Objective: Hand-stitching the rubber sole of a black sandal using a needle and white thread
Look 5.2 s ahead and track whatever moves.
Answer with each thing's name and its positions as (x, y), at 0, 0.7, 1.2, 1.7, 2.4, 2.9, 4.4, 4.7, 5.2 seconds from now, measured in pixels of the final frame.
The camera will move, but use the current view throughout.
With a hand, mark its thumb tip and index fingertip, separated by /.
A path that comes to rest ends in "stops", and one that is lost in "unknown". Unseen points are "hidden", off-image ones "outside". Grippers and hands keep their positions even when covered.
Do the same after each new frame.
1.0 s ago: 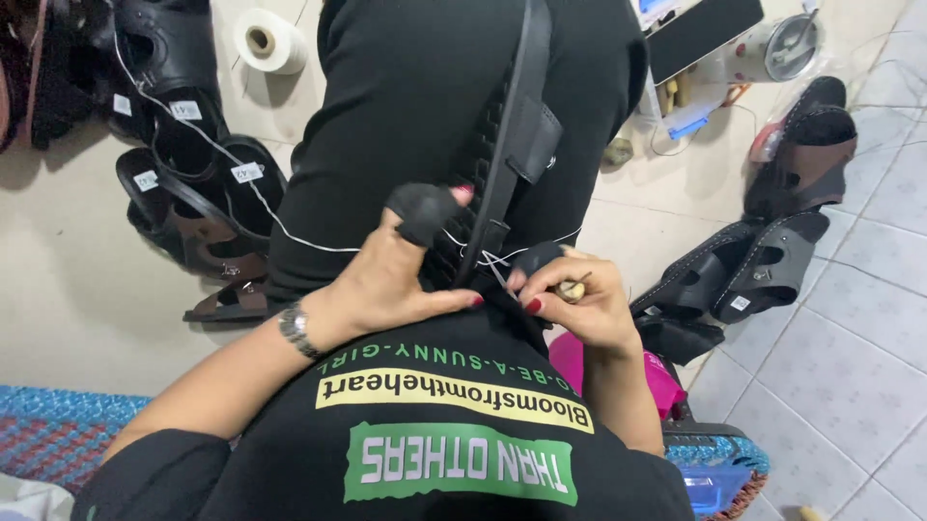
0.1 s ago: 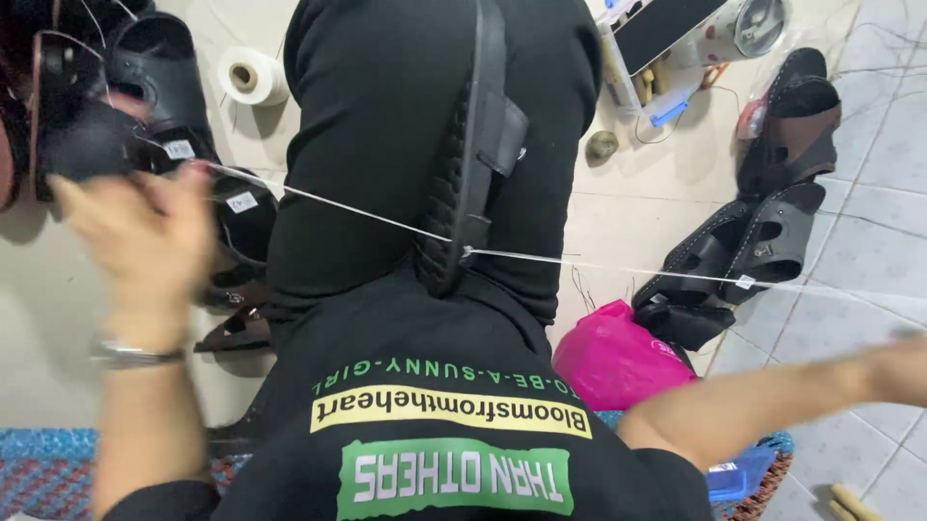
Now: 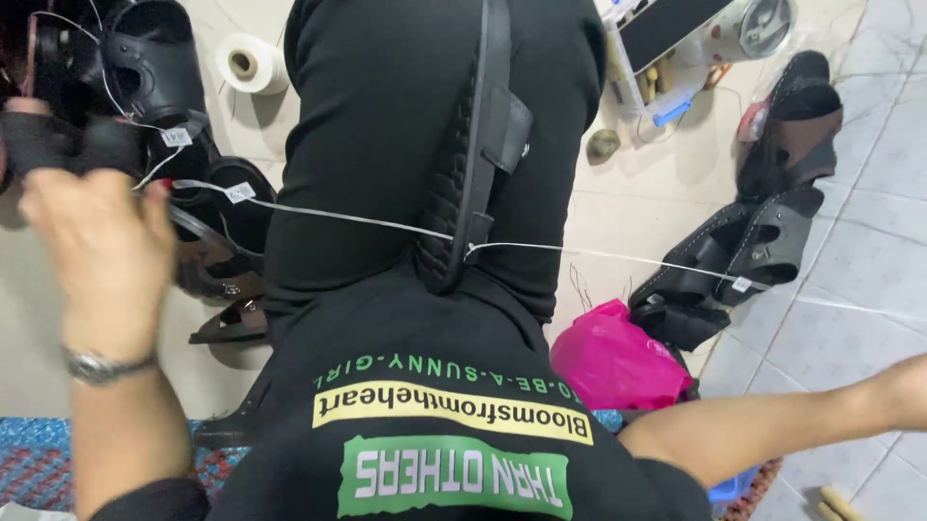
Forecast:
black sandal with rubber sole: (479, 145) (494, 151) (492, 161) (485, 156) (500, 149) (506, 154) (495, 149) (488, 141) (488, 142)
white stitching thread: (469, 246) (486, 246) (472, 271) (465, 266) (461, 263) (458, 271) (468, 261) (468, 262) (479, 256)
wooden-handled stitching awl: hidden (581, 201) (539, 270) (532, 266) (525, 271) (536, 277) (538, 292) (552, 308) (532, 288)
left hand: (192, 192)/(153, 202) (431, 309)/(385, 323) (426, 301)/(425, 174) (450, 299)/(463, 177) (469, 298)/(465, 173) (455, 299)/(465, 181) (459, 283)/(432, 248) (456, 287)/(440, 213) (456, 290)/(444, 212)
right hand: (913, 329)/(898, 331) (554, 181)/(546, 192) (532, 287)/(497, 251) (534, 287)/(487, 245) (511, 280)/(493, 245) (529, 292)/(487, 251) (553, 309)/(512, 278) (517, 310)/(505, 294) (547, 274)/(516, 248)

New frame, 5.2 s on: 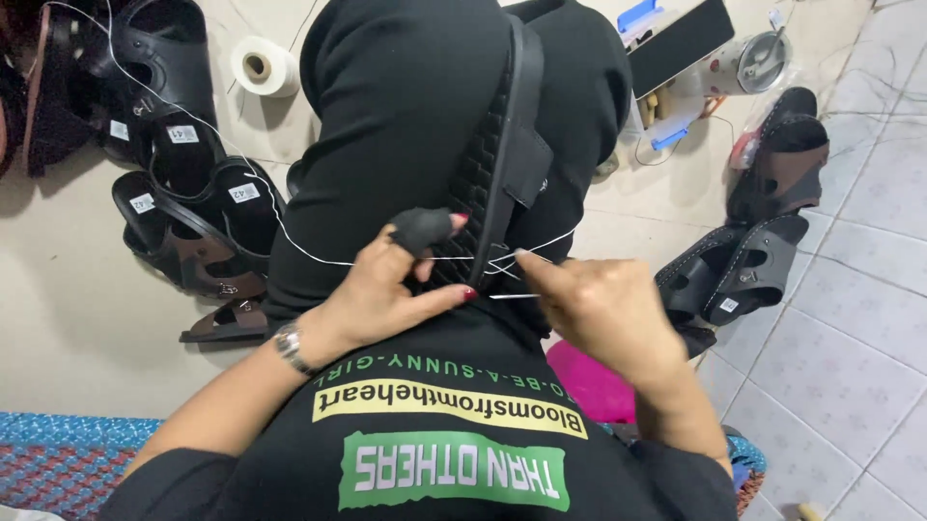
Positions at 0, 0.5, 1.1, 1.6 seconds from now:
wooden-handled stitching awl: (539, 295) (555, 262) (574, 225) (543, 268)
left hand: (466, 294)/(459, 217) (278, 184)/(251, 211) (448, 308)/(398, 319) (434, 293)/(444, 162)
right hand: (554, 283)/(525, 256) (896, 307)/(897, 333) (533, 206)/(537, 213) (536, 287)/(502, 248)

